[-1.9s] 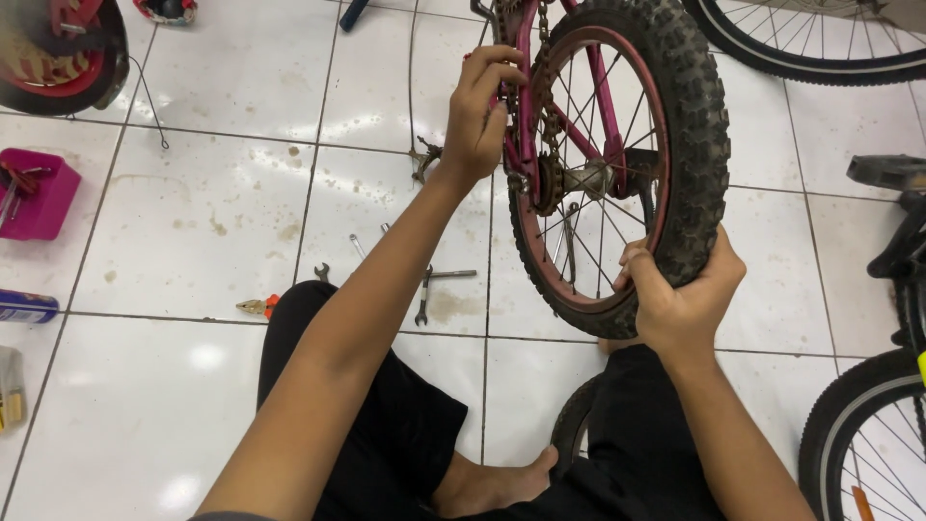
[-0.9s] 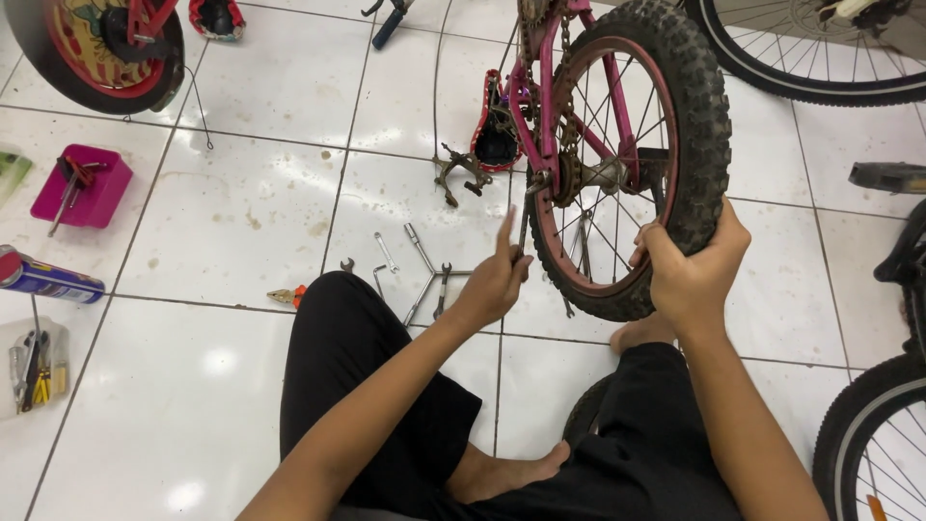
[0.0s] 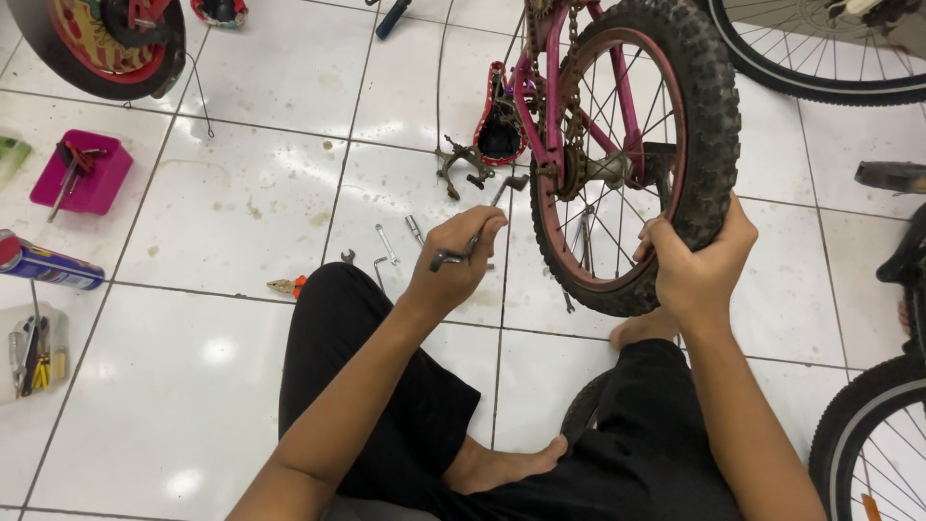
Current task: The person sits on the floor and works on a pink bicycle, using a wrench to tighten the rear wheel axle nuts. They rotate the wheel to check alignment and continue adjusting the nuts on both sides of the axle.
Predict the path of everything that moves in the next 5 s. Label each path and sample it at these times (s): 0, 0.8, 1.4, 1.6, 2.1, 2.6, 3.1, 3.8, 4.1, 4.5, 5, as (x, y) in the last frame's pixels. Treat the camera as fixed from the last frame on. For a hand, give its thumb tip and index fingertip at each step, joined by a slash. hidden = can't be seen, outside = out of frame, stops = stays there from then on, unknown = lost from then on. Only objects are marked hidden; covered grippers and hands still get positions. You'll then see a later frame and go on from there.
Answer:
metal offset ring wrench: (483, 221) (518, 236) (562, 242) (573, 239) (573, 128) (525, 90) (510, 188) (546, 261) (566, 250) (581, 101) (546, 87)
left hand: (504, 221)/(509, 221) (537, 233)/(530, 244) (585, 238)/(567, 252) (595, 236)/(573, 248) (572, 151)/(573, 139) (544, 127)/(527, 98) (531, 190)/(532, 189) (554, 233)/(542, 194) (554, 232)/(568, 202) (571, 134)/(574, 113) (557, 129)/(548, 92)

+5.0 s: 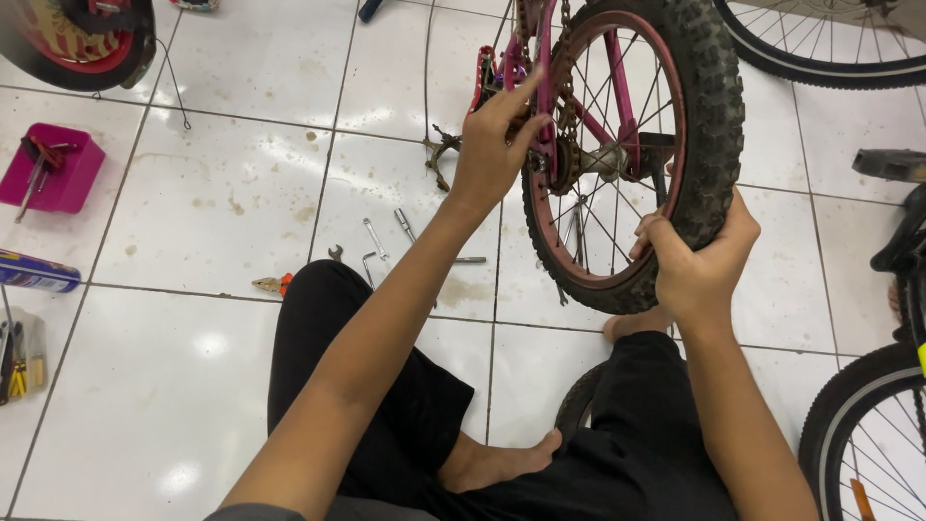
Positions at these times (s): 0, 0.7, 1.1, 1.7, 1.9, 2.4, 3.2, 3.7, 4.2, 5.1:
metal offset ring wrench: (537, 75) (510, 202) (545, 256) (570, 88) (527, 72) (494, 161) (571, 238) (555, 72) (498, 167) (565, 83)
left hand: (549, 120)/(538, 81) (519, 211)/(525, 182) (528, 233)/(551, 220) (565, 125)/(564, 105) (552, 104)/(536, 64) (505, 170)/(520, 157) (552, 231)/(558, 185) (553, 116)/(530, 56) (510, 173)/(522, 154) (557, 135)/(548, 97)

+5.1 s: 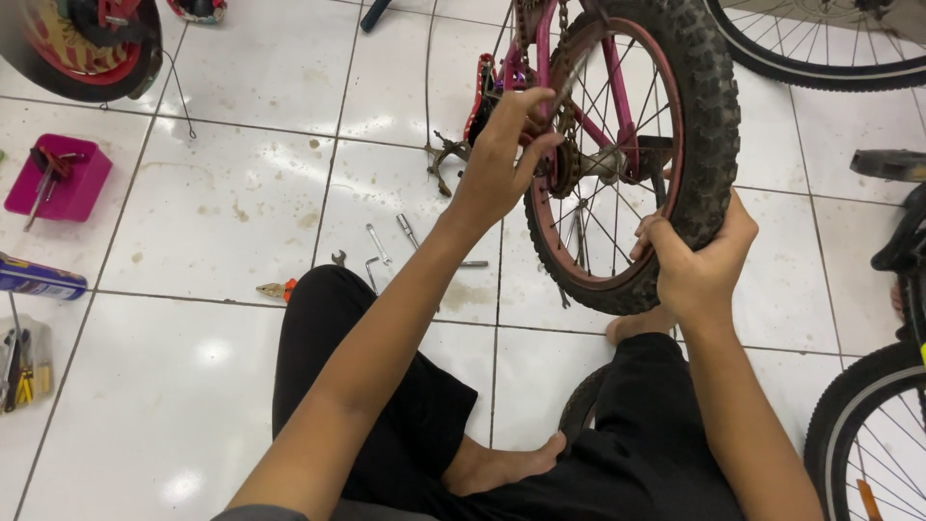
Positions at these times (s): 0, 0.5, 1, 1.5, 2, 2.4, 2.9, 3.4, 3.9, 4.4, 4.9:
metal offset ring wrench: (566, 87) (502, 163) (545, 260) (528, 83) (518, 231) (554, 255) (556, 83) (504, 184) (545, 257) (505, 95) (523, 243)
left hand: (558, 138)/(549, 100) (510, 181)/(522, 167) (522, 228)/(520, 232) (545, 118)/(535, 82) (527, 215)/(526, 201) (524, 240)/(549, 209) (556, 123)/(552, 113) (511, 194)/(520, 180) (534, 235)/(527, 227) (532, 118)/(510, 85) (519, 235)/(526, 226)

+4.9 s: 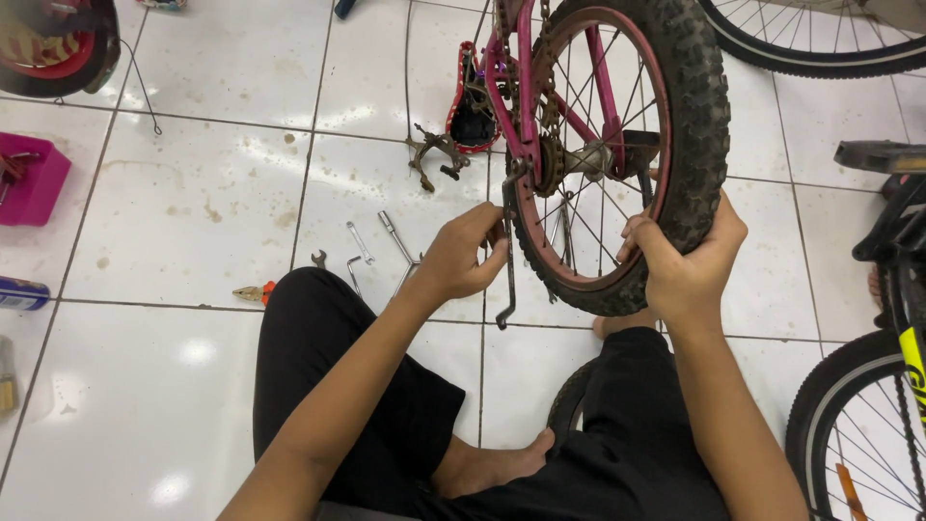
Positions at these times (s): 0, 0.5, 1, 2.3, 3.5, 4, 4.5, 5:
metal offset ring wrench: (508, 243) (543, 192) (486, 157) (557, 239) (500, 223) (494, 238) (538, 257) (515, 78)
left hand: (503, 236)/(510, 226) (542, 187)/(508, 133) (498, 154)/(501, 149) (545, 219)/(555, 190) (509, 220)/(510, 204) (500, 220)/(510, 199) (519, 235)/(546, 201) (526, 112)/(506, 61)

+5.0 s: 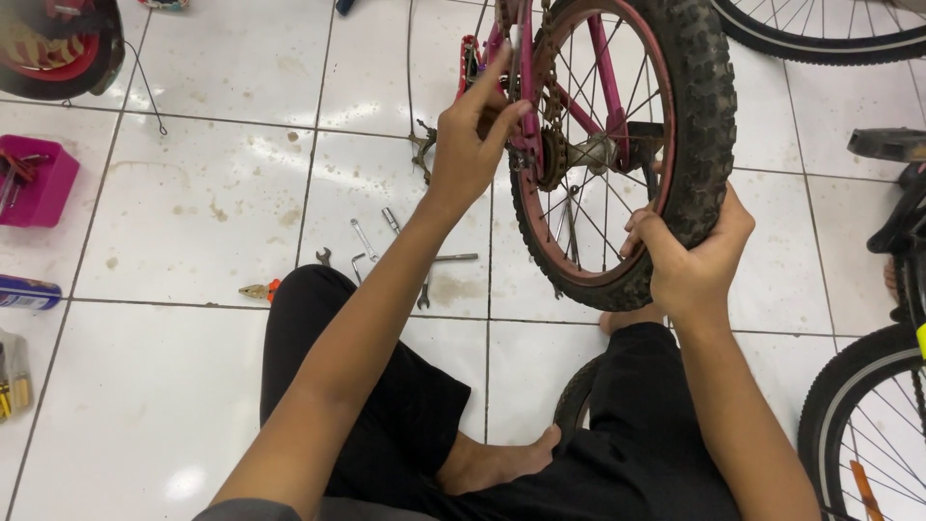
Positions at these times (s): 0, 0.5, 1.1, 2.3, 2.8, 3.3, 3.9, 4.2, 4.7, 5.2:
metal offset ring wrench: (514, 72) (488, 178) (511, 247) (493, 75) (499, 230) (525, 262) (538, 205) (539, 70) (478, 121) (480, 179)
left hand: (525, 107)/(504, 55) (503, 186)/(501, 177) (513, 216)/(504, 163) (518, 101)/(482, 46) (510, 230)/(505, 216) (520, 252)/(536, 227) (531, 205)/(533, 191) (531, 121)/(536, 108) (496, 129)/(493, 168) (499, 178)/(472, 198)
right hand: (641, 210)/(648, 186) (639, 212)/(648, 185) (640, 212)/(647, 190) (638, 212)/(652, 204) (642, 217)/(644, 182) stops

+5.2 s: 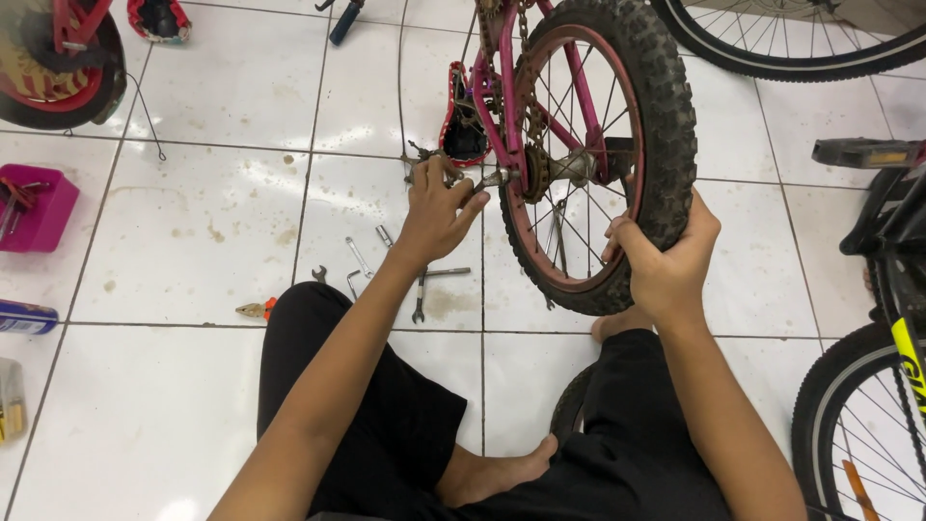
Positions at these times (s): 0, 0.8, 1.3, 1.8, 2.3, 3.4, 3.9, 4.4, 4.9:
metal offset ring wrench: (469, 191) (519, 262) (499, 82) (465, 151) (483, 215) (471, 96) (466, 162) (471, 172) (477, 184)
left hand: (487, 189)/(462, 210) (508, 260)/(529, 232) (508, 110)/(514, 95) (477, 143)/(476, 155) (487, 219)/(493, 201) (492, 118)/(487, 132) (472, 146)/(473, 169) (473, 155)/(484, 191) (475, 163)/(496, 200)

